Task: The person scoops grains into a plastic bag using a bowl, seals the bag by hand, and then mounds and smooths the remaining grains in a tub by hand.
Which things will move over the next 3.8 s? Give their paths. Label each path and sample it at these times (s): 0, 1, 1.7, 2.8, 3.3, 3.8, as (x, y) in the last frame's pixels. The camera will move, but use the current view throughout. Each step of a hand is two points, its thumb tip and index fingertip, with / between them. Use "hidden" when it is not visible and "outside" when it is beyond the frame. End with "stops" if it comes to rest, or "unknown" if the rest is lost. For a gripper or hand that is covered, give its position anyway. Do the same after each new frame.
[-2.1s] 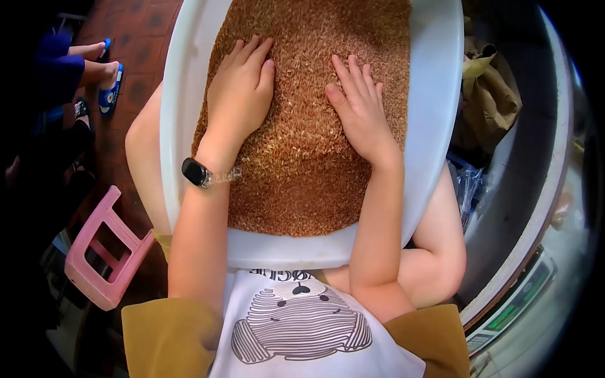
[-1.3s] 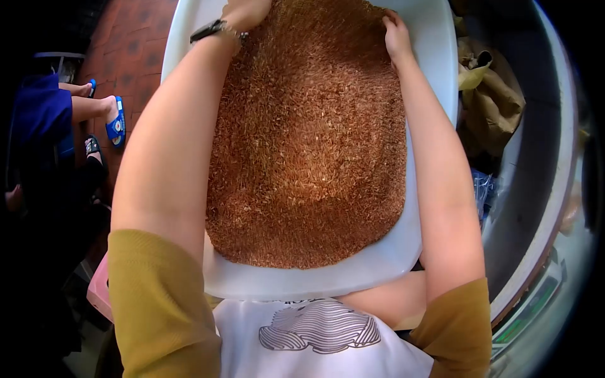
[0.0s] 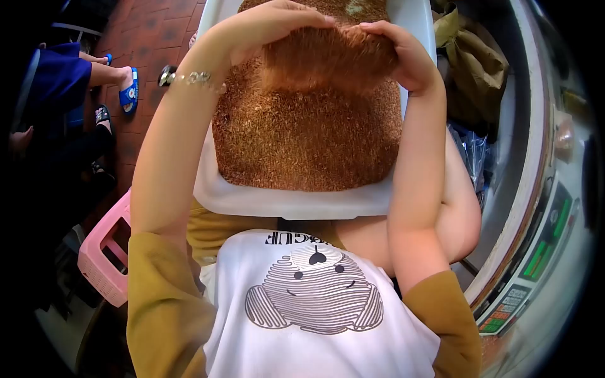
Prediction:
pile of reddish-brown rice grains: (310, 94) (314, 102) (309, 89) (309, 89) (315, 79) (313, 72)
left hand: (319, 20)/(320, 23) (313, 48)/(311, 31) (259, 16)/(268, 13) (222, 3)/outside (262, 10)/(247, 4) (293, 36)/(271, 20)
right hand: (367, 22)/(346, 27) (384, 53)/(384, 48) (384, 71)/(382, 60) (384, 62)/(384, 51) (385, 46)/(390, 40) outside

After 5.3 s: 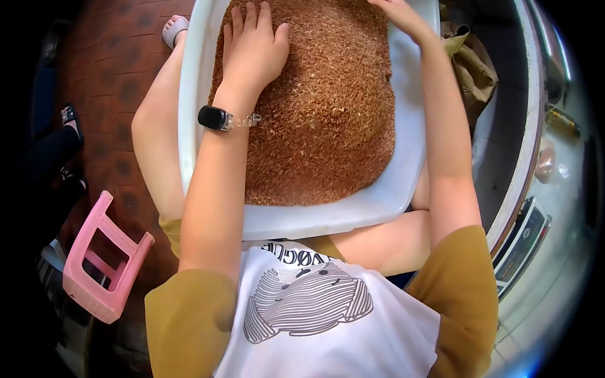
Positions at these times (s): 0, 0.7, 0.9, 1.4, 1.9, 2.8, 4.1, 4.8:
pile of reddish-brown rice grains: (307, 102) (300, 95) (301, 89) (305, 91) (306, 98) (340, 159) (305, 113) (309, 93)
left hand: (279, 26)/(261, 4) outside outside outside outside (364, 58)/(382, 65) (303, 45)/(301, 21) (267, 13)/(280, 5)
right hand: outside outside outside outside outside (408, 82)/(381, 67) (361, 51)/(369, 40) (383, 59)/(378, 52)

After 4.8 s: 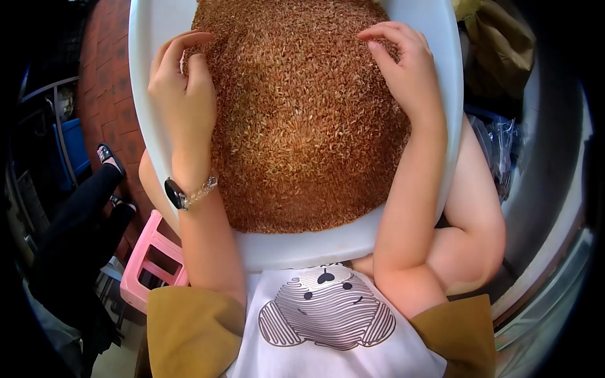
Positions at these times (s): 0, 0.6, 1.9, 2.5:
left hand: (194, 56)/(208, 37) (185, 69)/(202, 46) (197, 68)/(206, 54) (214, 66)/(204, 54)
right hand: (372, 44)/(364, 36) (364, 59)/(358, 57) (368, 55)/(367, 48) (371, 57)/(369, 52)

